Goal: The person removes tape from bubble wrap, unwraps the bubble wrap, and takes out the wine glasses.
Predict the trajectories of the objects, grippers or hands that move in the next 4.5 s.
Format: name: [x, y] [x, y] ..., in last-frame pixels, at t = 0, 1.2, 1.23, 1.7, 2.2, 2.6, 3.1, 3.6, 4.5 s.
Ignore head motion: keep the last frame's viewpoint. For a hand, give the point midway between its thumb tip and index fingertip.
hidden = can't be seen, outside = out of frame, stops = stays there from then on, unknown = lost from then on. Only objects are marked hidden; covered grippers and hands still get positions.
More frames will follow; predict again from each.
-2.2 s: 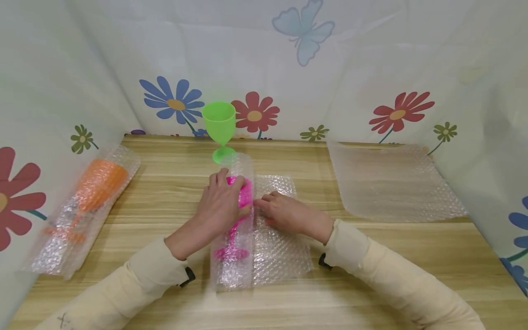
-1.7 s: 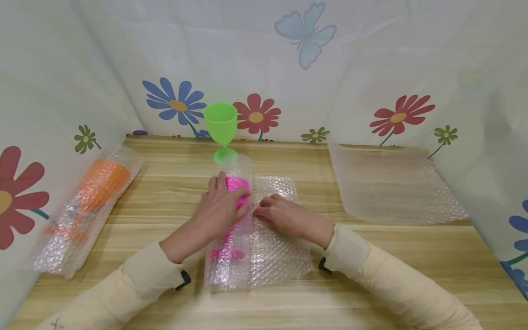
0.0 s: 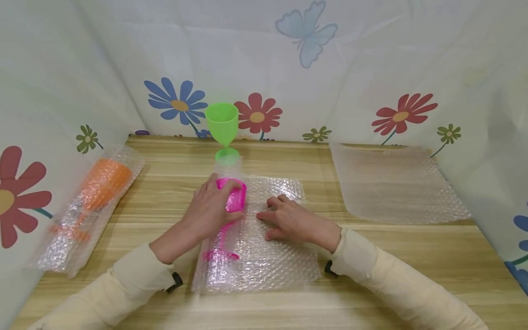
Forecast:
pink plastic wine glass: [227, 212] [219, 212] [219, 211] [217, 211] [214, 211] [210, 211] [206, 211] [202, 212] [199, 211]
clear bubble wrap sheet: [251, 234] [249, 234] [249, 234] [248, 234] [247, 234] [244, 234] [242, 234] stops
left hand: [238, 200] [224, 200] [225, 201] [222, 203] [218, 201] [211, 200] [207, 200] [200, 199] [200, 195]

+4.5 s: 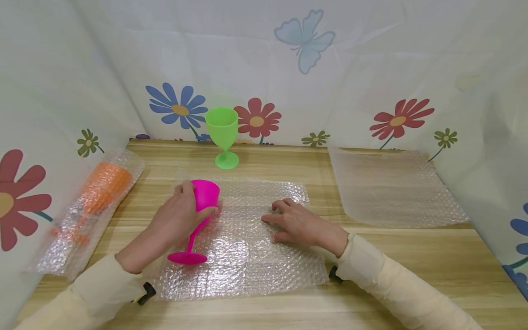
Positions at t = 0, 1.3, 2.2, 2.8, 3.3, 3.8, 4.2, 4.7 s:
pink plastic wine glass: [199, 214] [186, 215] [178, 213] [180, 203] [182, 203] [183, 206] stops
left hand: [200, 198] [184, 201] [179, 196] [177, 185] [176, 182] [177, 183] [177, 186] [178, 189]

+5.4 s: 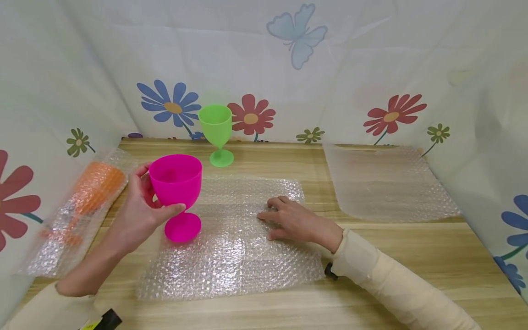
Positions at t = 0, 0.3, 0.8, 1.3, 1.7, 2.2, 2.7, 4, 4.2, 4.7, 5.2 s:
pink plastic wine glass: [178, 193] [180, 187] [182, 178] [186, 169] [189, 161] [189, 151] [182, 141] [180, 138] [180, 138] [182, 135] [183, 135]
left hand: [168, 182] [169, 175] [172, 168] [177, 158] [179, 151] [179, 141] [173, 132] [172, 130] [172, 131] [176, 130] [177, 129]

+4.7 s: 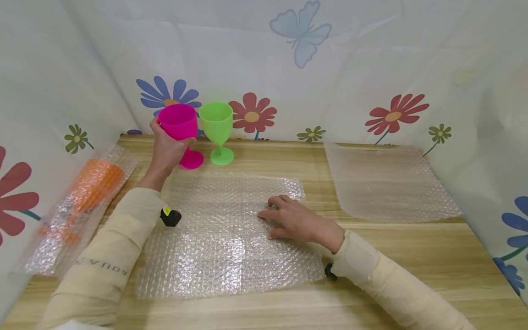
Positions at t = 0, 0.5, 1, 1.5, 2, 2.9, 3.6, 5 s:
clear bubble wrap sheet: [233, 233] [233, 233] [238, 237] [236, 237] [238, 234] [235, 235] [249, 232] [325, 212]
right hand: [258, 224] [262, 216] [270, 202] [280, 196] [287, 185] [290, 182] [302, 175] [372, 153]

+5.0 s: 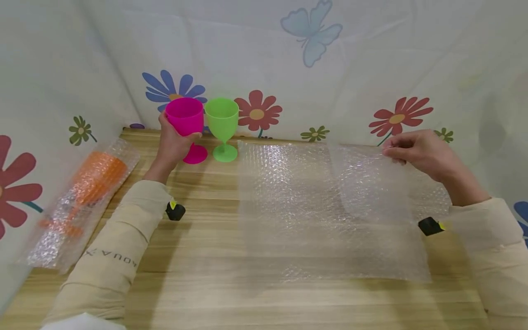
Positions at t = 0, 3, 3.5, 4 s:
clear bubble wrap sheet: [328, 211] hidden hidden [390, 183]

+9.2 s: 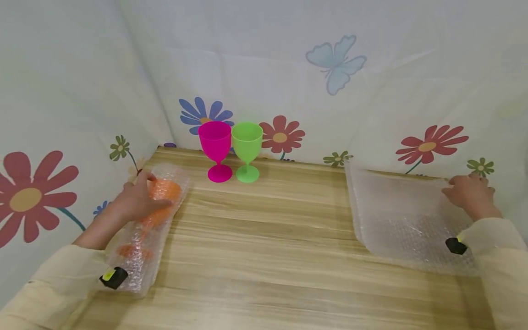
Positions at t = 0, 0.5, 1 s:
bubble-wrapped orange wine glass: [149, 226] [161, 229] [178, 231]
left hand: [161, 191] [165, 193] [175, 196]
right hand: [438, 189] [423, 188] [405, 190]

